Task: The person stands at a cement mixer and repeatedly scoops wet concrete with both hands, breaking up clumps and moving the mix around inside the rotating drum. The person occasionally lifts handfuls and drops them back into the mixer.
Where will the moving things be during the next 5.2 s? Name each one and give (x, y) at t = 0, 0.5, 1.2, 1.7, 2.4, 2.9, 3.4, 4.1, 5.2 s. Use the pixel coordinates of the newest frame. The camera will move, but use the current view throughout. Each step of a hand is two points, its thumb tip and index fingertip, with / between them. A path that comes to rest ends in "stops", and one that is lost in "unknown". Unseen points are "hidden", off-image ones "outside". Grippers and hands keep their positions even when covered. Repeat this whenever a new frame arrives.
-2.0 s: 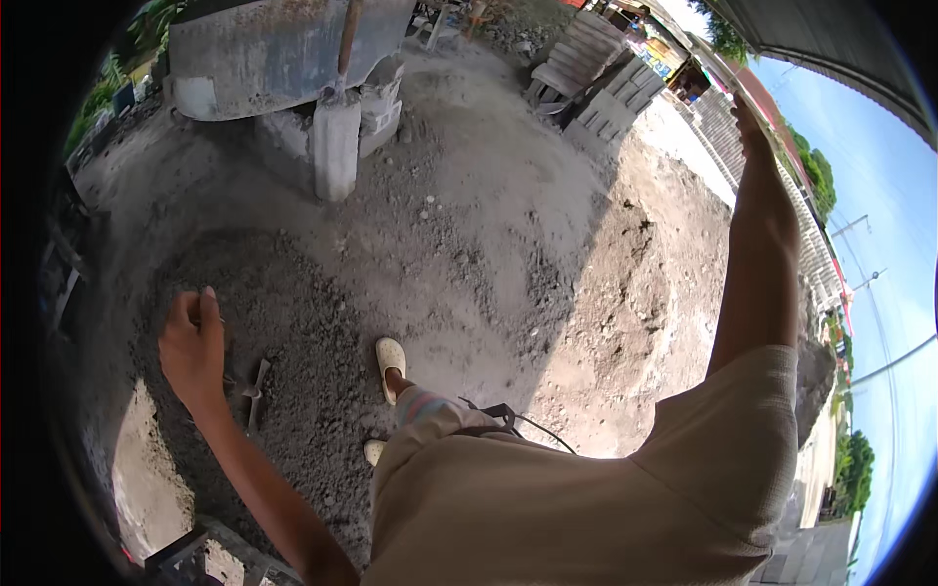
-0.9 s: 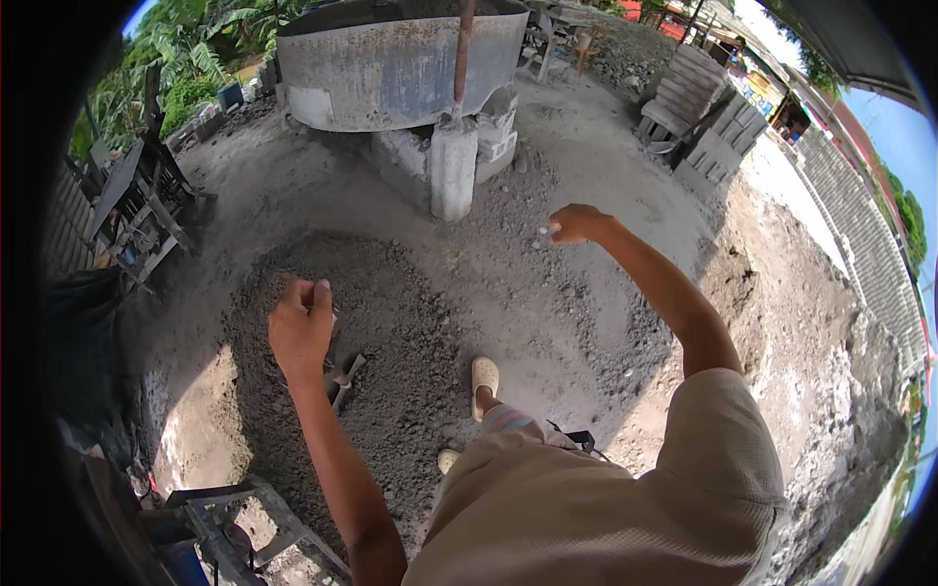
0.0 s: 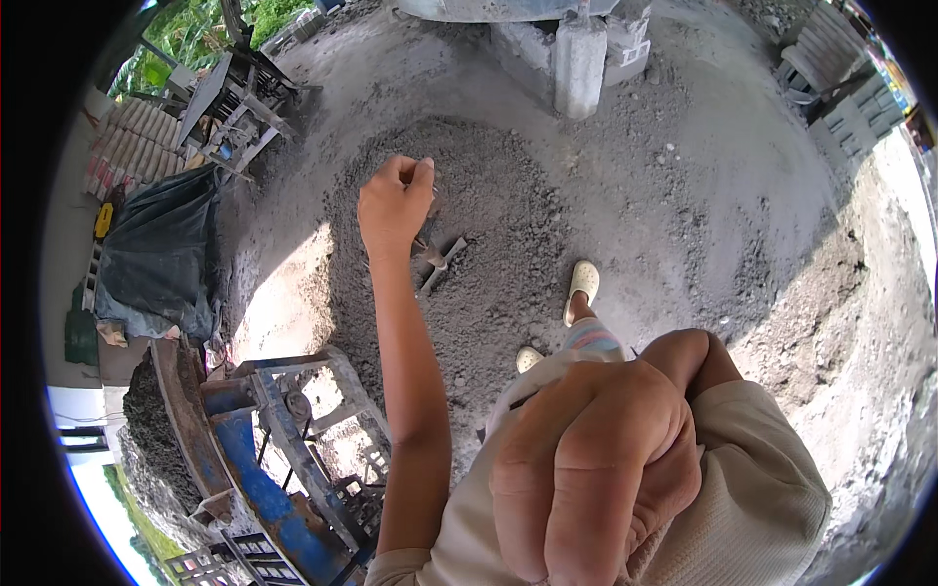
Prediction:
metal shovel: (425, 252) (430, 249) (418, 247) (406, 246) (440, 178) (439, 155) (419, 134) (401, 146) (438, 151)
left hand: (426, 163)/(418, 173) (431, 163)/(421, 172) (433, 164)/(429, 180) (324, 194)/(320, 191) (499, 78)/(472, 50) (440, 132)/(415, 132) (446, 156)/(427, 152) (443, 140)/(424, 140) (449, 146)/(434, 145)
right hand: outside outside (640, 551)/(586, 542) (422, 233)/(388, 204) (372, 286)/(364, 271) (368, 268)/(358, 256) (392, 244)/(382, 232) (409, 241)/(397, 229) (431, 281)/(407, 271)

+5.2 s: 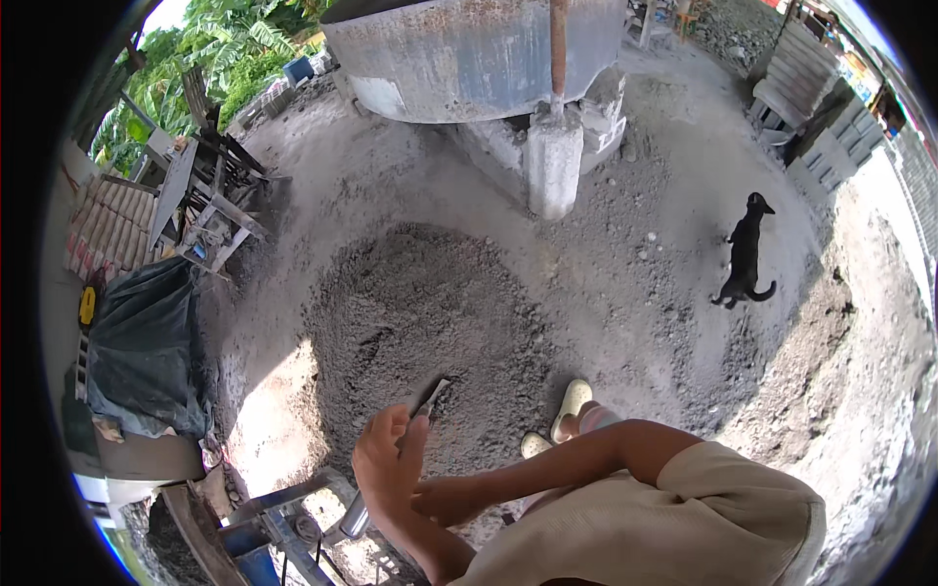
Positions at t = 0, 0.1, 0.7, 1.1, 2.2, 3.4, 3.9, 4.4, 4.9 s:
metal shovel: (407, 435) (428, 424) (428, 424) hidden hidden hidden hidden hidden hidden
left hand: (418, 422)/(401, 414) (407, 421)/(398, 417) (486, 326)/(464, 334) (482, 140)/(462, 141) (423, 5)/(411, 4) (351, 12)/(346, 13) (354, 14)/(343, 3) (371, 24)/(384, 10) (384, 18)/outside
right hand: (424, 521)/(401, 517) (503, 464)/(494, 463) (708, 283)/(710, 284) (587, 159)/(589, 155) outside outside (447, 6)/outside (411, 4)/outside (421, 7)/(404, 1)

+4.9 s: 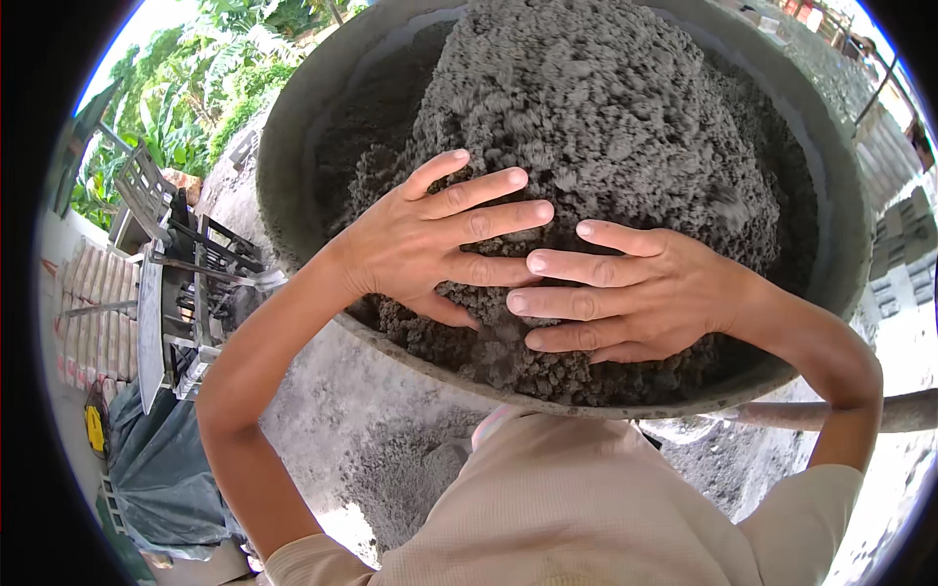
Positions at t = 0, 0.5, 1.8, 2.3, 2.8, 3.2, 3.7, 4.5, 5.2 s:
angular cement-coated stone: hidden hidden hidden hidden (591, 361) (588, 320) (588, 320) (658, 296) (293, 287)
rounded cement-coated stone: hidden hidden hidden hidden hidden hidden hidden (739, 339) (710, 258)
left hand: (461, 322)/(531, 269) (450, 188)/(485, 158) (295, 160)/(288, 148) (313, 157)/(307, 140) (315, 163)/(314, 144) unknown
right hand: (595, 357)/(544, 332) (651, 300)/(617, 278) (413, 227)/(400, 214) (439, 230)/(425, 213) (581, 335)/(581, 324) (619, 306)/(618, 301) (623, 286)/(610, 275) (750, 349)/(741, 322) (706, 291)/(712, 215)

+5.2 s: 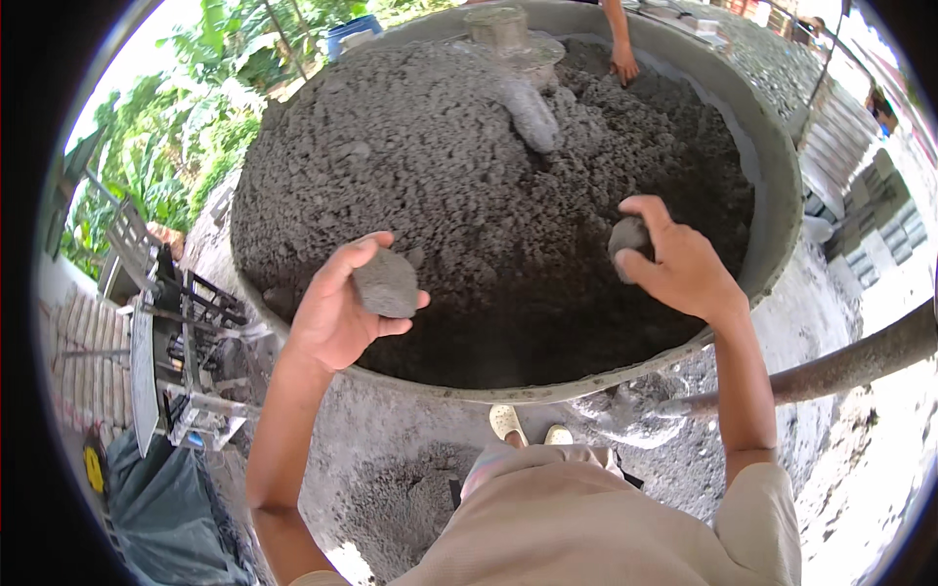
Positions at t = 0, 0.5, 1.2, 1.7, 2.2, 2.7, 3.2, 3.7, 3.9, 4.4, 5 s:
angular cement-coated stone: (385, 283) (464, 344) (322, 285) (135, 259) hidden hidden hidden hidden hidden hidden hidden
rounded cement-coated stone: (629, 245) (675, 282) (549, 237) (202, 246) hidden hidden hidden hidden hidden hidden hidden
small cement-coated pebble: hidden hidden hidden hidden hidden hidden (595, 315) (595, 315) (594, 301) (593, 263) (589, 212)
left hand: (370, 240)/(391, 237) (488, 358)/(499, 299) (390, 325)/(430, 273) (195, 279)/(173, 276) (78, 250)/(63, 263) (154, 199)/(152, 200) (250, 234)/(248, 220) (254, 230)/(254, 220) (252, 232)/(252, 224) (249, 235)/(247, 228) (223, 211)/(224, 205)
right hand: (629, 263)/(627, 220) (671, 292)/(678, 247) (539, 260)/(555, 198) (217, 258)/(190, 267) (135, 105)/(122, 94) (236, 106)/(232, 94) (354, 113)/(348, 121) (598, 283)/(610, 275) (604, 347)/(612, 338) (611, 287)/(613, 289) (594, 225)/(590, 216)

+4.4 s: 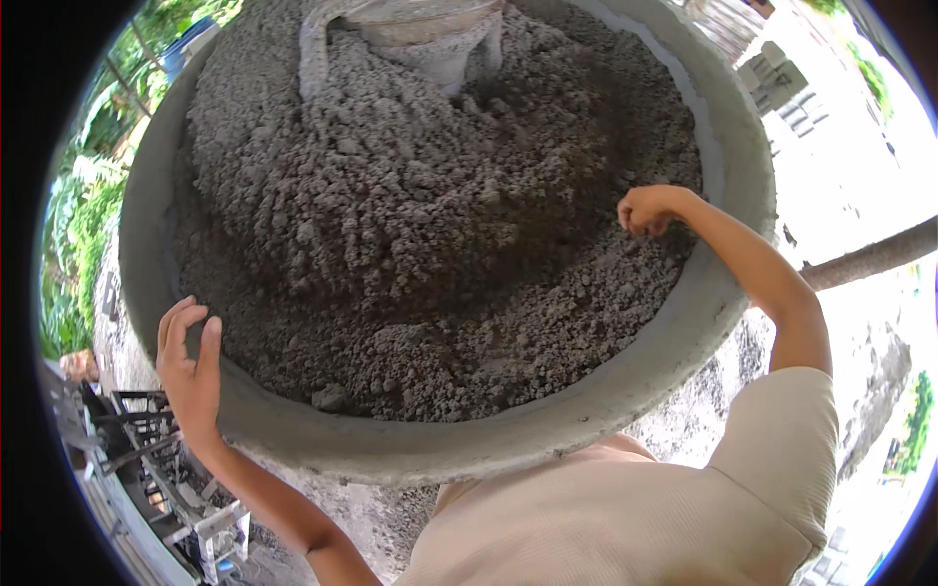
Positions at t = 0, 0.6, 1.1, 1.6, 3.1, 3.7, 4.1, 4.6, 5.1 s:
small cement-coated pebble: (642, 213) (639, 168) (700, 149) hidden hidden hidden hidden hidden hidden
large cement-coated stone: hidden hidden hidden hidden hidden hidden (230, 239) (117, 342) (115, 359)
left hand: (207, 324)/(198, 313) (150, 305)/(146, 296) (96, 294)/(87, 278) unknown
right hand: (638, 229)/(637, 230) (645, 179)/(632, 170) (709, 160)/(680, 139) (372, 379)/(178, 285) (585, 351)/(534, 332) (572, 351)/(531, 336) (521, 296)/(507, 293) (453, 271)/(434, 251) (445, 259)/(441, 244)

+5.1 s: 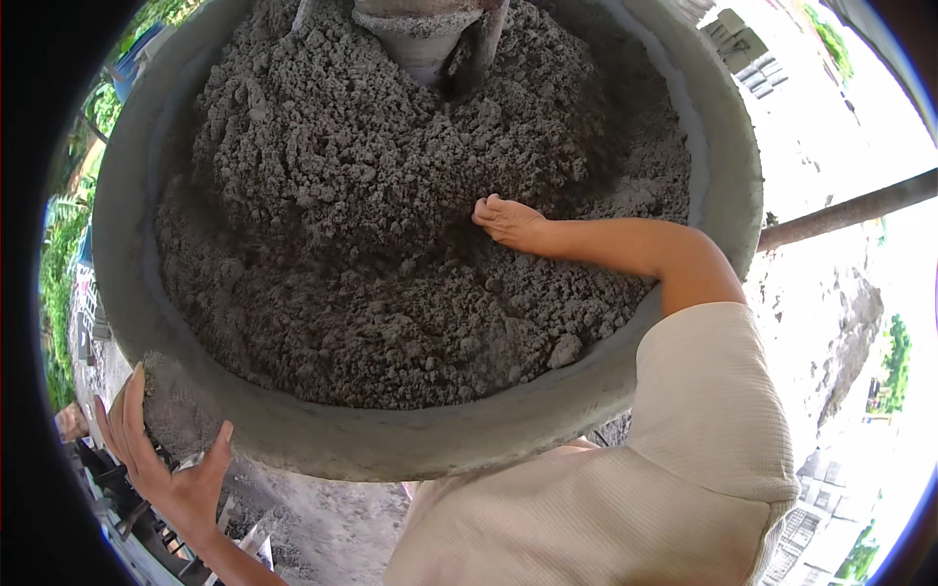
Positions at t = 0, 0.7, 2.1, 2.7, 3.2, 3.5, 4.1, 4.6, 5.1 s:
large cement-coated stone: (179, 410) (190, 500) hidden hidden hidden hidden hidden hidden hidden
rough gray concrete lump: hidden hidden hidden hidden hidden hidden (318, 284) (395, 274) (172, 301)
left hand: (197, 429)/(137, 372) (204, 494)/(143, 478) unknown
right hand: (501, 227)/(494, 213) (566, 208)/(557, 198) (316, 230)/(433, 23) unknown

